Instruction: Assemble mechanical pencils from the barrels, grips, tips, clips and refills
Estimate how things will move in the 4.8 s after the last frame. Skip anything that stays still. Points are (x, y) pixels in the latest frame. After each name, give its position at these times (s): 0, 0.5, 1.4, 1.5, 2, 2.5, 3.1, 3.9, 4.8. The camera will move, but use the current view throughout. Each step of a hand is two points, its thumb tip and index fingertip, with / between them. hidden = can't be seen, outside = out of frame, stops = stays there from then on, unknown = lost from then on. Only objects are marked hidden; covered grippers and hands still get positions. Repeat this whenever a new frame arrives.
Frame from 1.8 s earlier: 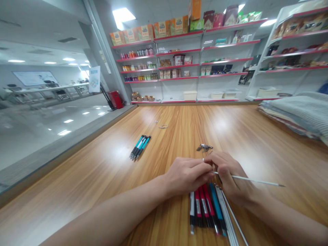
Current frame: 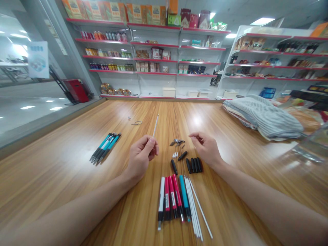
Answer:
red pencil barrel: hidden hidden (152, 146) (153, 146) (155, 151) (150, 149) hidden hidden (167, 152)
white refill: (155, 128) (156, 132) (150, 133) (150, 132) (156, 135) (151, 134) (172, 147) (174, 153) (176, 152)
left hand: (155, 140)/(156, 147) (153, 141)/(156, 144) (150, 138)/(153, 137) (151, 138)/(154, 139) (156, 141)/(158, 143) (152, 137)/(152, 144) (169, 151)/(165, 160) (168, 156)/(165, 162) (167, 155)/(173, 151)
right hand: (193, 138)/(190, 138) (188, 143)/(183, 140) (188, 145)/(184, 144) (187, 146)/(184, 145) (186, 146)/(185, 146) (191, 141)/(190, 142) (188, 146)/(181, 144) (187, 150)/(179, 149) (183, 152)/(180, 154)

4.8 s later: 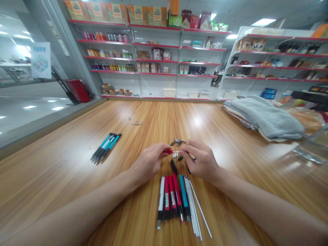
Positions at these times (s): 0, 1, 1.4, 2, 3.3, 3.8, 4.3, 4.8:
red pencil barrel: (168, 152) (160, 145) (160, 151) hidden (167, 156) stops
white refill: (176, 152) (167, 143) (169, 147) (172, 149) hidden hidden hidden hidden
black pencil grip: (180, 158) (180, 158) (181, 156) (189, 143) (178, 154) stops
left hand: (168, 155)/(174, 151) (164, 148)/(166, 147) (167, 150)/(167, 153) (167, 152)/(167, 156) (173, 158)/(173, 156) (172, 158)/(171, 155) (173, 159)/(173, 158) (172, 160)/(172, 158)
right hand: (183, 152)/(180, 154) (189, 144)/(186, 142) (181, 156)/(181, 156) (188, 143)/(186, 143) (181, 153)/(178, 154) (181, 153)/(179, 153) (181, 154)/(181, 157) (179, 159)/(176, 155)

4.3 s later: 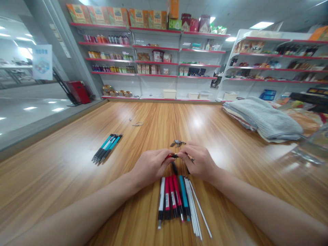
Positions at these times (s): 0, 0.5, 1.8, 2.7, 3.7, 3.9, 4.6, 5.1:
black pencil grip: (176, 156) (178, 156) (177, 155) (176, 155) (169, 149) (169, 148) (169, 151) (151, 135)
left hand: (173, 160)/(173, 158) (172, 160)/(173, 159) (172, 159)/(174, 154) (170, 159)/(169, 161) (169, 153)/(169, 148) (168, 152)/(167, 152) (166, 153)/(163, 157) (155, 140)/(157, 144)
right hand: (181, 155)/(181, 158) (179, 160)/(177, 156) (179, 158)/(174, 154) (177, 159)/(178, 159) (187, 145)/(182, 141) (187, 146)/(184, 144) (187, 148)/(186, 148) (186, 146)/(186, 148)

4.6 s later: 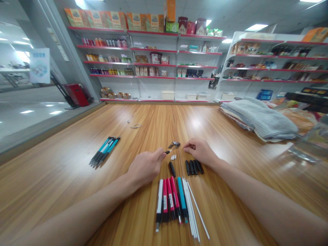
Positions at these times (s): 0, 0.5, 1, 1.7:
black pencil grip: (167, 152) (148, 137) (151, 139) (164, 146)
left hand: (164, 155)/(161, 159) (152, 142)/(155, 146) (155, 142)/(156, 147) (163, 149)/(164, 150)
right hand: (185, 149)/(185, 149) (184, 147)/(184, 149) (186, 152)/(186, 151) (190, 155)/(188, 154)

